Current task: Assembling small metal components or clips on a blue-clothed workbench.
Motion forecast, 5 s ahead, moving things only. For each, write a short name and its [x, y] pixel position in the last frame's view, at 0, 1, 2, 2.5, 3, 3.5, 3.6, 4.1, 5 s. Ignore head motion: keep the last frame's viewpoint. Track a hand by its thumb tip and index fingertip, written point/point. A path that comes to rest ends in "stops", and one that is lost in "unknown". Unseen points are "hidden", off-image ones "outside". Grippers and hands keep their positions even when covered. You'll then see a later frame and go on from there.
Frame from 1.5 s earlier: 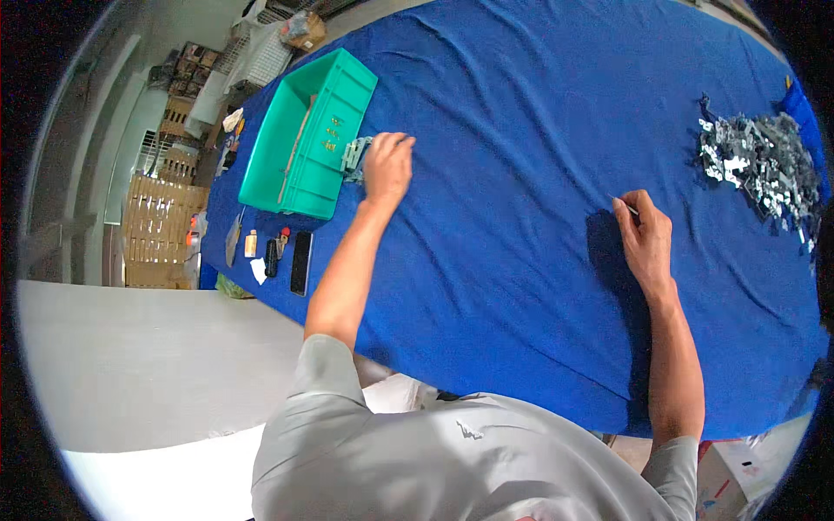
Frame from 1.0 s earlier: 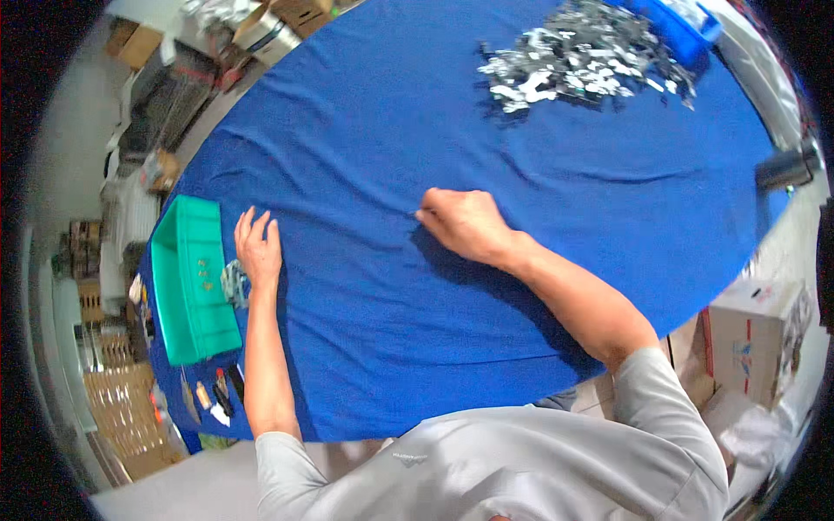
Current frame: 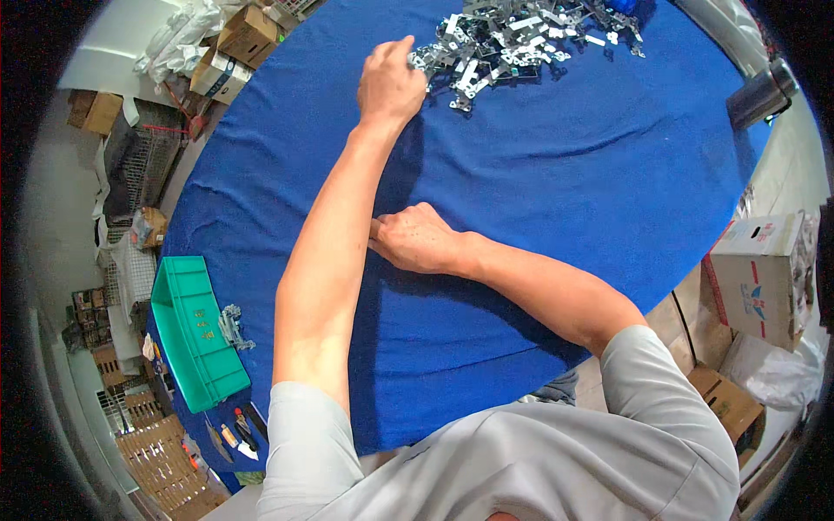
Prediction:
silver metal bracket: hidden [431, 86] [393, 97] [356, 249] [352, 211] [368, 258] [369, 258] [379, 263] [379, 268]
thin metal pin tool: hidden hidden hidden [391, 203] [393, 205] [397, 204] [394, 206] [390, 216] [378, 223]
left hand: [420, 63]/[422, 50] [420, 68]/[426, 63] [363, 124]/[369, 121] [311, 284]/[307, 272] [369, 228]/[355, 208] [364, 234]/[357, 218] [358, 232]/[354, 216] [362, 231]/[363, 217] [366, 235]/[361, 223]
right hand: [380, 240]/[385, 231] [380, 242]/[389, 232] [378, 239]/[389, 230] [385, 207]/[398, 204] [385, 209]/[395, 204] [387, 209]/[397, 204] [387, 212]/[395, 207] [389, 222]/[391, 216] [385, 224]/[387, 216]

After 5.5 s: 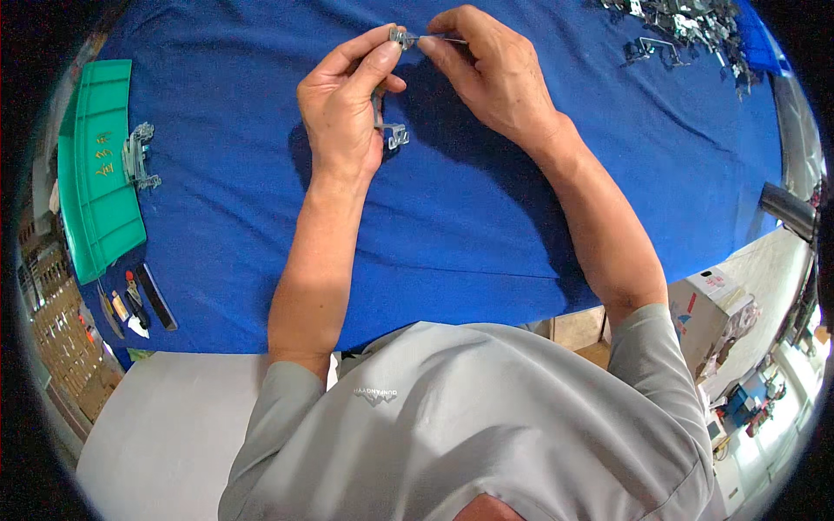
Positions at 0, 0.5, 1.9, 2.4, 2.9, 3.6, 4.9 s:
silver metal bracket: [380, 104] [381, 103] [385, 103] [383, 102] [379, 105] [387, 107] [390, 119]
thin metal pin tool: [443, 39] [439, 37] [421, 35] [445, 40] [440, 37] [433, 40] [418, 40]
right hand: [426, 43]/[438, 34] [434, 39]/[445, 28] [428, 36]/[457, 44] [431, 44]/[448, 40] [428, 45]/[437, 33] [425, 45]/[434, 36] [431, 38]/[455, 44]

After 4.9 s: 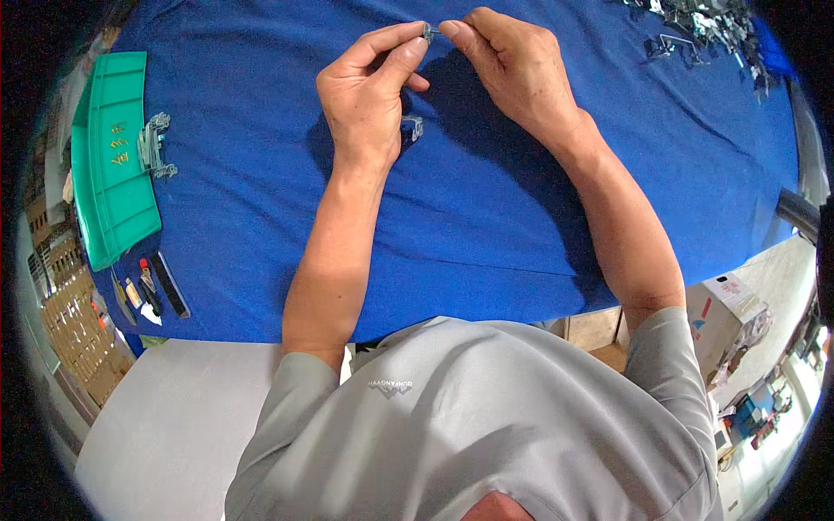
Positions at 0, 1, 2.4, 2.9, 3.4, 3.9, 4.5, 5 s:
thin metal pin tool: [438, 31] [441, 31] [443, 30] [467, 34] [470, 34] [469, 33] [437, 31] [464, 33]
left hand: [423, 43]/[418, 23] [408, 49]/[417, 21] stops

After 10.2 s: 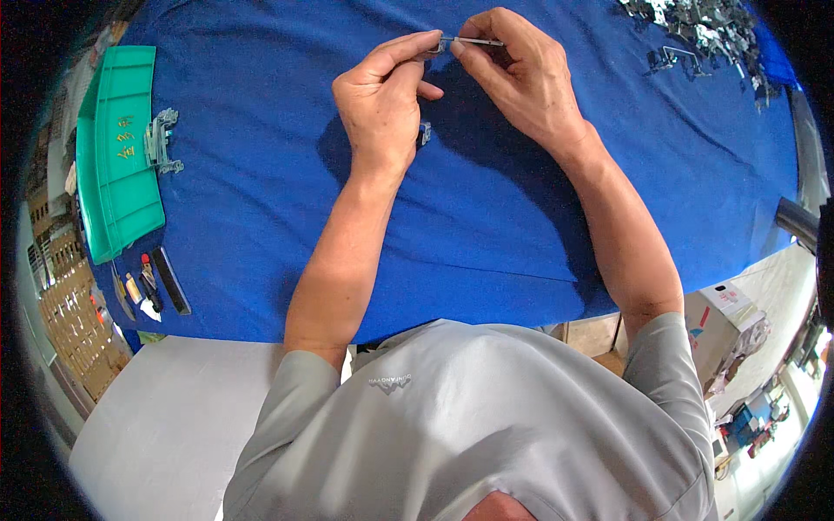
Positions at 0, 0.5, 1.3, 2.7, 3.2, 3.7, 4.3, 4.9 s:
silver metal bracket: [424, 121] [422, 122] [404, 88] [402, 110] [406, 109] [418, 109] [431, 113] [442, 128]
thin metal pin tool: [474, 40] [479, 32] [462, 56] [439, 49] [437, 52] [448, 54] [463, 56] [479, 53]
left hand: [421, 56]/[433, 31] [417, 50]/[425, 23] [385, 35]/[388, 14] [400, 57]/[400, 40] [404, 60]/[403, 44] [418, 63]/[418, 46] [431, 63]/[430, 47] [441, 56]/[444, 43]
right hand: [458, 43]/[470, 35] [464, 33]/[471, 22] [445, 65]/[453, 55] [439, 61]/[453, 52] [438, 65]/[454, 58] [443, 61]/[460, 61] [457, 61]/[472, 60] [468, 56]/[476, 49]

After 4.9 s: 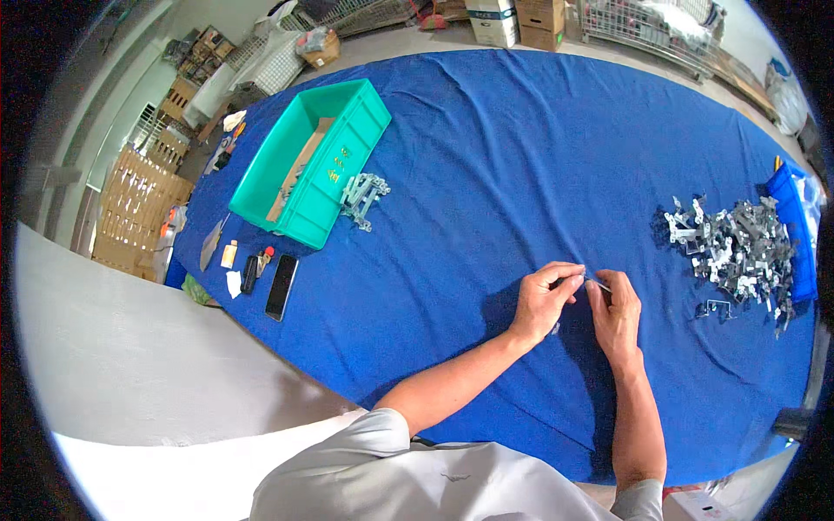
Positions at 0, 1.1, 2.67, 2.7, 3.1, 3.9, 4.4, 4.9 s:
silver metal bracket: [558, 323] [557, 326] [549, 308] [551, 308] [551, 310] [554, 312] [556, 315] [555, 302]
thin metal pin tool: [599, 284] [598, 285] [580, 275] [580, 275] [590, 280] stops

